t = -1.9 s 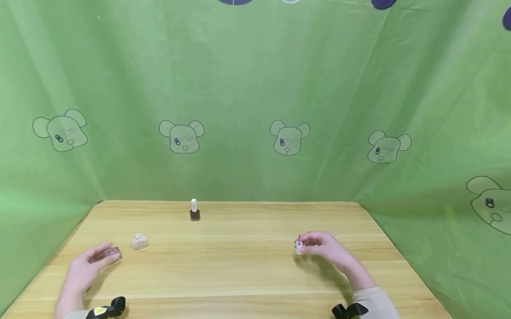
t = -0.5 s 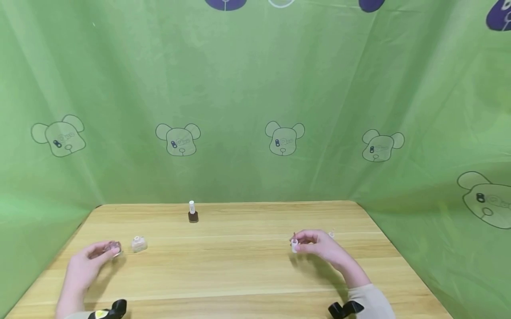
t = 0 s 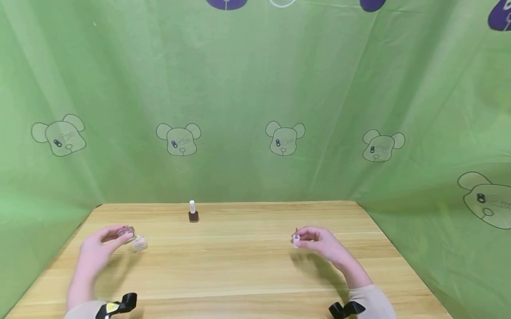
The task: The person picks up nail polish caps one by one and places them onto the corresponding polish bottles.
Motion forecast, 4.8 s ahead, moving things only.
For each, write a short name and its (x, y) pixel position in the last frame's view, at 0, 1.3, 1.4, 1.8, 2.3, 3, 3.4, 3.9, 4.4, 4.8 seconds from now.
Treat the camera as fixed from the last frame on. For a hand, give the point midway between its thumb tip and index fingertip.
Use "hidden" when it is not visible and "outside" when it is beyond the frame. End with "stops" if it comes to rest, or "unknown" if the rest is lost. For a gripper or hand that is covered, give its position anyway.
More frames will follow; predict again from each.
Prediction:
mauve nail polish bottle: (128, 234) (186, 228) (191, 228) (208, 234) (224, 239) (232, 241) (235, 242) (238, 243) stops
white cap with mauve brush: (296, 240) (286, 240) (285, 241) (282, 243) (277, 243) (269, 234) (265, 231) (264, 234) (262, 238) (260, 239)
left hand: (144, 229) (204, 223) (209, 224) (226, 230) (241, 238) (249, 240) (253, 241) (256, 242) stops
right hand: (307, 239) (296, 240) (295, 240) (291, 242) (284, 242) (276, 234) (272, 232) (270, 235) (269, 237) (268, 239)

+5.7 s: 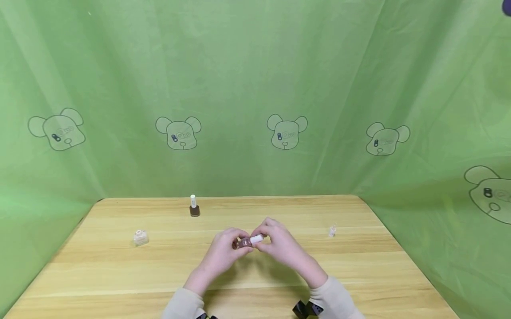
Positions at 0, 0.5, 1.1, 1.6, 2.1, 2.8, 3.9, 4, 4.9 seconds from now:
right hand: (265, 240) (266, 237) (265, 227) (268, 228) (266, 226) (269, 229) (265, 226) stops

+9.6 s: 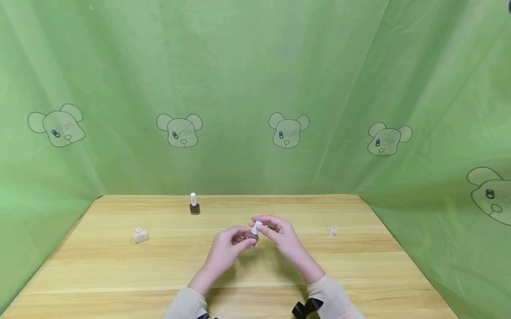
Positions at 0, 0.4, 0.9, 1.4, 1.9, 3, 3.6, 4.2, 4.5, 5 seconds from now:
mauve nail polish bottle: (252, 238) (253, 239) (254, 240) (253, 237) (252, 237) (255, 233) (259, 220) (261, 207) stops
white cap with mauve brush: (256, 228) (258, 229) (259, 230) (256, 226) (256, 226) (259, 224) (263, 212) (264, 200) (261, 199) (259, 200)
left hand: (267, 235) (267, 236) (269, 239) (267, 233) (267, 234) (270, 230) (274, 217) (275, 205) (273, 204) (271, 205)
right hand: (268, 222) (269, 223) (272, 226) (268, 220) (268, 222) (277, 215) (306, 200) (338, 194) (348, 195) (350, 204)

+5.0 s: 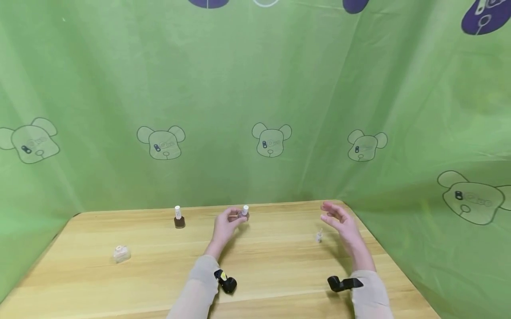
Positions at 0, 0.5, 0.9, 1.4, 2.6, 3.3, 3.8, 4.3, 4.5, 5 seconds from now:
white cap with pale brush: (319, 237) (319, 237) (319, 237) (319, 236) (319, 237) (319, 236) (317, 236) (313, 233) (310, 233) (301, 228)
left hand: (257, 213) (254, 214) (253, 215) (252, 215) (244, 215) (234, 220) (226, 222) (213, 215) (207, 213) (188, 209)
right hand: (334, 209) (333, 221) (329, 227) (328, 230) (328, 234) (328, 234) (327, 233) (322, 230) (320, 230) (311, 226)

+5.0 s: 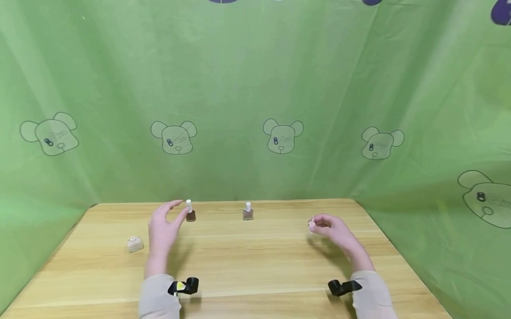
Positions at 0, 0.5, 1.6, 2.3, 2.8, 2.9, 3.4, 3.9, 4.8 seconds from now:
pale pink nail polish bottle: (135, 245) (135, 245) (135, 245) (135, 243) (140, 240) (143, 239) (157, 230) (169, 224) (194, 218)
white cap with pale brush: (311, 226) (300, 227) (292, 234) (290, 233) (290, 232) (290, 231) (290, 230) stops
left hand: (199, 204) (179, 206) (153, 227) (152, 239) (157, 236) (159, 235) (173, 226) (185, 220) (211, 215)
right hand: (321, 224) (310, 226) (301, 231) (300, 231) (300, 230) (300, 230) (299, 229) stops

